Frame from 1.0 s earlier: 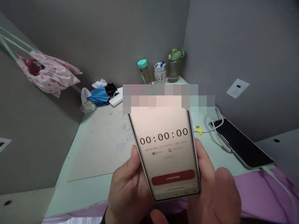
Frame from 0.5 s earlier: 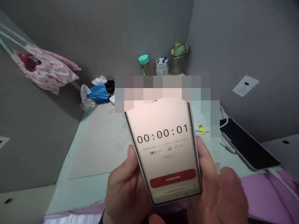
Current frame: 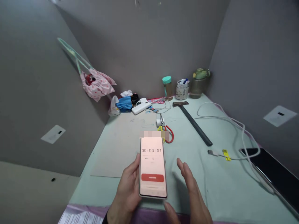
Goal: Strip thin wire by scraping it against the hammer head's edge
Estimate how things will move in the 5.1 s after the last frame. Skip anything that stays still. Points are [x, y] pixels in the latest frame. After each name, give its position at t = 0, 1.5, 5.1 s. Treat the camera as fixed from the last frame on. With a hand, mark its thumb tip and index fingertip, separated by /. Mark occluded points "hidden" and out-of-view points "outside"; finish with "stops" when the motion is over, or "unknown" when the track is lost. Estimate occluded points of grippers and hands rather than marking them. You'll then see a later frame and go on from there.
light-edged smartphone: [152, 166] [123, 156] [102, 160]
white arm sleeve: [126, 93] [126, 93] [130, 85]
left hand: [144, 153]/[157, 151] [116, 144]/[119, 142] unknown
right hand: [172, 193]/[185, 164] [165, 185]/[165, 165] [131, 80]/[133, 78]

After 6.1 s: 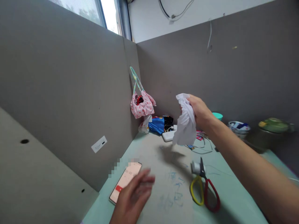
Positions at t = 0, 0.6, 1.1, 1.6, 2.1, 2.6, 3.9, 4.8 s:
white arm sleeve: [186, 119] [194, 165] outside hidden hidden hidden outside outside
white arm sleeve: [182, 132] [182, 209] hidden hidden hidden hidden hidden hidden
left hand: [153, 183]/[152, 163] [175, 182]/[173, 182] [199, 218]/[192, 188] unknown
right hand: [181, 99]/[182, 102] [226, 144]/[220, 142] [205, 212]/[199, 203] unknown

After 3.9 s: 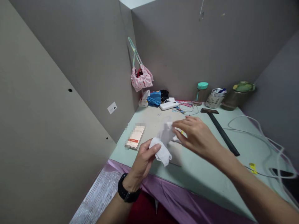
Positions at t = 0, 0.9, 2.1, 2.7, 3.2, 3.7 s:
white arm sleeve: [163, 149] [178, 148] [174, 134] [176, 134] [176, 146] [166, 133]
left hand: [162, 143]/[163, 146] [165, 139]/[160, 136] [182, 144]/[179, 131] [173, 142]/[172, 137] [177, 142]/[188, 149] [172, 135]/[177, 137]
right hand: [174, 132]/[171, 130] [183, 137]/[177, 131] [178, 125]/[178, 118] [176, 128]/[179, 118] [175, 128]/[171, 123] [178, 136]/[178, 139]

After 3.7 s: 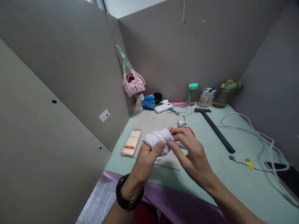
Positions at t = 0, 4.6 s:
right hand: [170, 141]/[171, 145] [196, 92]/[198, 91]

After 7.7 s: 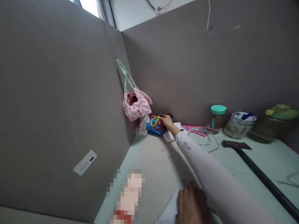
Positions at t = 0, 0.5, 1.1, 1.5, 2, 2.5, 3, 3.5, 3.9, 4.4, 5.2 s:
white arm sleeve: [172, 208] [172, 210] [168, 210] [209, 203] outside outside outside outside hidden hidden hidden
red and yellow scissors: [159, 119] [153, 129] [155, 135] stops
left hand: [204, 209]/[202, 193] [201, 198]/[207, 187] [200, 199]/[205, 194] [205, 192]/[209, 194] outside unknown
right hand: [157, 114]/[158, 113] [150, 125]/[152, 121] [158, 128]/[158, 121] [222, 213]/[202, 181] unknown

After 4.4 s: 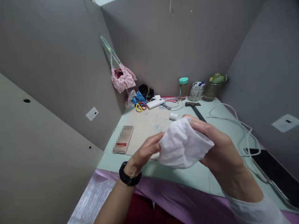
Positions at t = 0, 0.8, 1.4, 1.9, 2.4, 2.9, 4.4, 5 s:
white arm sleeve: [183, 144] [160, 149] [164, 144] [166, 138] [167, 136] [167, 135] [188, 137] [175, 133]
right hand: [188, 120]/[188, 130] [184, 120]/[187, 117] [165, 137]/[169, 141] [159, 145]/[162, 142] [163, 123]/[162, 125] [165, 116]/[165, 119] [240, 155]/[231, 150] [190, 122]/[186, 122]

